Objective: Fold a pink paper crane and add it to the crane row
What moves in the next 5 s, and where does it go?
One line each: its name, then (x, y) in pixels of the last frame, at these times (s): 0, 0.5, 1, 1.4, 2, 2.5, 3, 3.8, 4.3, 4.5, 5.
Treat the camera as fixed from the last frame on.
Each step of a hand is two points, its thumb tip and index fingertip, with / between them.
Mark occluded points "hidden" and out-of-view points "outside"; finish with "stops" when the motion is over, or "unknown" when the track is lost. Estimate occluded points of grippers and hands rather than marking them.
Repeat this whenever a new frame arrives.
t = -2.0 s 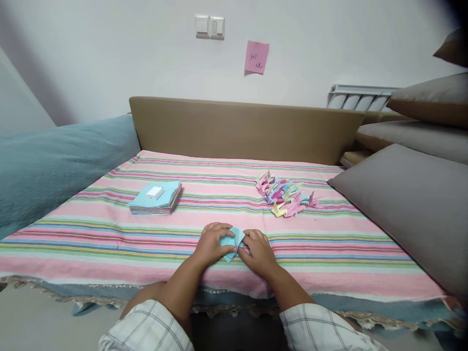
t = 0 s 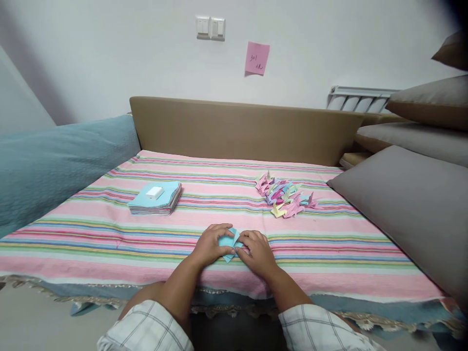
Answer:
left hand: (234, 252)/(234, 237) (234, 248)/(235, 244) (241, 266)/(242, 244) (238, 256)/(234, 253) (238, 250)/(234, 250) (234, 248)/(231, 249) (234, 251)/(234, 245) (236, 250)/(240, 246) (230, 247)/(229, 247) (228, 247)/(226, 247) (229, 247)/(224, 247)
right hand: (237, 249)/(234, 242) (241, 244)/(238, 246) (243, 236)/(247, 241) (244, 236)/(245, 238) (243, 239)/(244, 232) (240, 250)/(239, 236) (238, 250)/(240, 239) (248, 250)/(240, 244) (243, 245)/(245, 252) (241, 245)/(242, 251) (237, 245)/(242, 249)

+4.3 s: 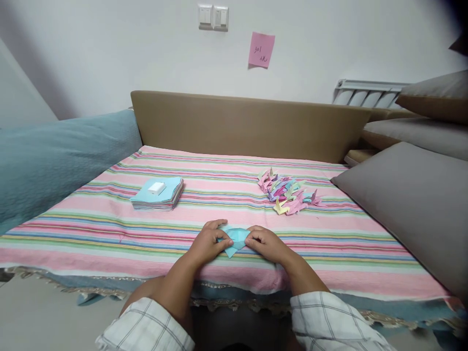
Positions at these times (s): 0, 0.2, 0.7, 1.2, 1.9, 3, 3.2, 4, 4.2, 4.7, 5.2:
left hand: (232, 242)/(232, 243) (230, 243)/(228, 243) (231, 243)/(226, 243) (231, 252)/(231, 242) (233, 252)/(233, 245) (232, 243)/(228, 234) (232, 244)/(228, 230) (225, 250)/(227, 245) (231, 260)/(232, 250) (233, 255)/(233, 254) (232, 255)/(233, 247)
right hand: (245, 241)/(247, 248) (243, 241)/(244, 247) (239, 241)/(244, 245) (240, 251)/(238, 245) (241, 249)/(241, 249) (239, 243)/(240, 242) (254, 226)/(250, 219) (237, 247)/(237, 243) (237, 248)/(238, 243) (237, 249)/(236, 238) (237, 248)/(235, 234)

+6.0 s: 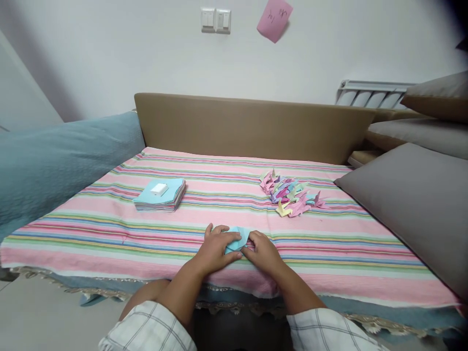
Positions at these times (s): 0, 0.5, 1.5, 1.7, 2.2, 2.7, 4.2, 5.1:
left hand: (242, 258)/(242, 240) (245, 259)/(246, 247) (245, 258)/(242, 248) (245, 257)/(242, 248) (242, 255)/(239, 242) (240, 256)/(240, 245) (244, 247)/(242, 247) (244, 249)/(242, 246)
right hand: (245, 247)/(243, 244) (247, 237)/(250, 236) (248, 237)/(251, 241) (246, 237)/(250, 240) (247, 237)/(243, 236) (244, 245)/(241, 242) (252, 248)/(249, 250) (249, 246)/(251, 251)

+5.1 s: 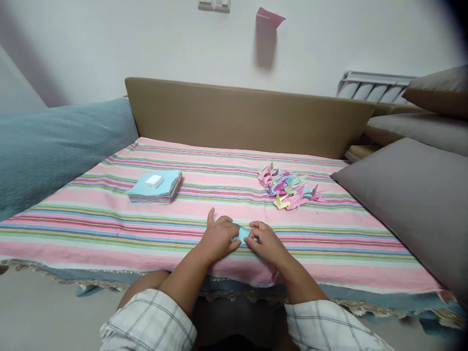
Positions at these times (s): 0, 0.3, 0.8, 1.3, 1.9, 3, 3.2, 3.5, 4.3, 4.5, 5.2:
light blue folded origami paper: (243, 235) (244, 234) (245, 236) (242, 231) (230, 235) (228, 235) (228, 235) (228, 235) (229, 235) (229, 235) (237, 233)
left hand: (240, 241)/(239, 238) (241, 242)/(239, 241) (240, 241)/(238, 243) (241, 240)/(238, 242) (218, 233)/(223, 231) (222, 236)/(217, 233) (219, 232)/(215, 230) (203, 224)/(210, 221) (217, 245)/(223, 241) (216, 244)/(214, 240) (227, 258)/(242, 247)
right hand: (246, 238)/(247, 243) (246, 241)/(248, 244) (254, 239)/(254, 243) (246, 243)/(238, 246) (233, 248)/(227, 239) (232, 246)/(229, 241) (233, 246)/(229, 241) (232, 246)/(229, 241) (233, 250)/(230, 247) (234, 252)/(235, 254) (256, 239)/(253, 233)

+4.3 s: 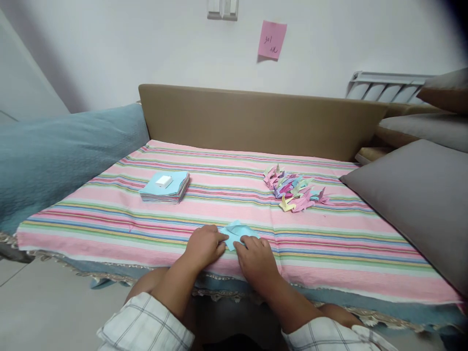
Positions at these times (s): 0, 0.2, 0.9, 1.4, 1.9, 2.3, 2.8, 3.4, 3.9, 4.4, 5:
light blue folded origami paper: (235, 234) (235, 234) (242, 232) (241, 232) (242, 232) (242, 232) (241, 231) (242, 232) stops
left hand: (223, 244)/(228, 240) (222, 243)/(220, 238) (232, 256)/(247, 246) (233, 256)/(246, 247) (237, 256)/(250, 243) (239, 256)/(249, 243) (241, 255)/(250, 243) (240, 253)/(249, 244) (235, 256)/(244, 249) (234, 252)/(238, 253) (246, 248)/(244, 241)
right hand: (239, 249)/(236, 246) (239, 251)/(240, 253) (261, 239)/(259, 233) (258, 235)/(262, 244) (253, 238)/(261, 243) (253, 239)/(262, 244) (258, 239)/(263, 245) (258, 239)/(265, 245) (262, 240)/(270, 247) (262, 240)/(270, 247) (264, 228)/(261, 239)

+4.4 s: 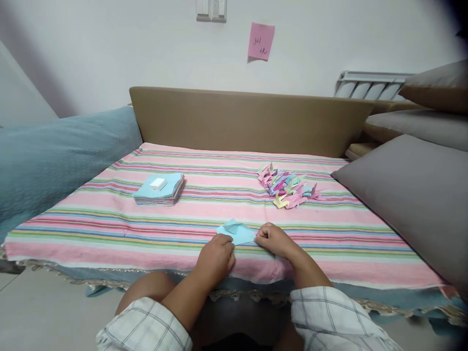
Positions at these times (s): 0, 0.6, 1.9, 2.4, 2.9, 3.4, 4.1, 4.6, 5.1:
left hand: (230, 251)/(234, 252) (241, 247)/(239, 240) (232, 247)/(234, 245) (231, 238)/(232, 235) (229, 246)/(228, 242) (228, 238)/(223, 240) (227, 240)/(223, 240) (220, 237)/(220, 236) (219, 238)/(220, 237)
right hand: (257, 238)/(265, 244) (258, 226)/(256, 237) (245, 248)/(241, 244) (244, 244)/(243, 245) (240, 244)/(240, 244) (239, 238)/(241, 239) (239, 238)/(241, 238) (239, 238)/(240, 237) (238, 238)/(233, 233)

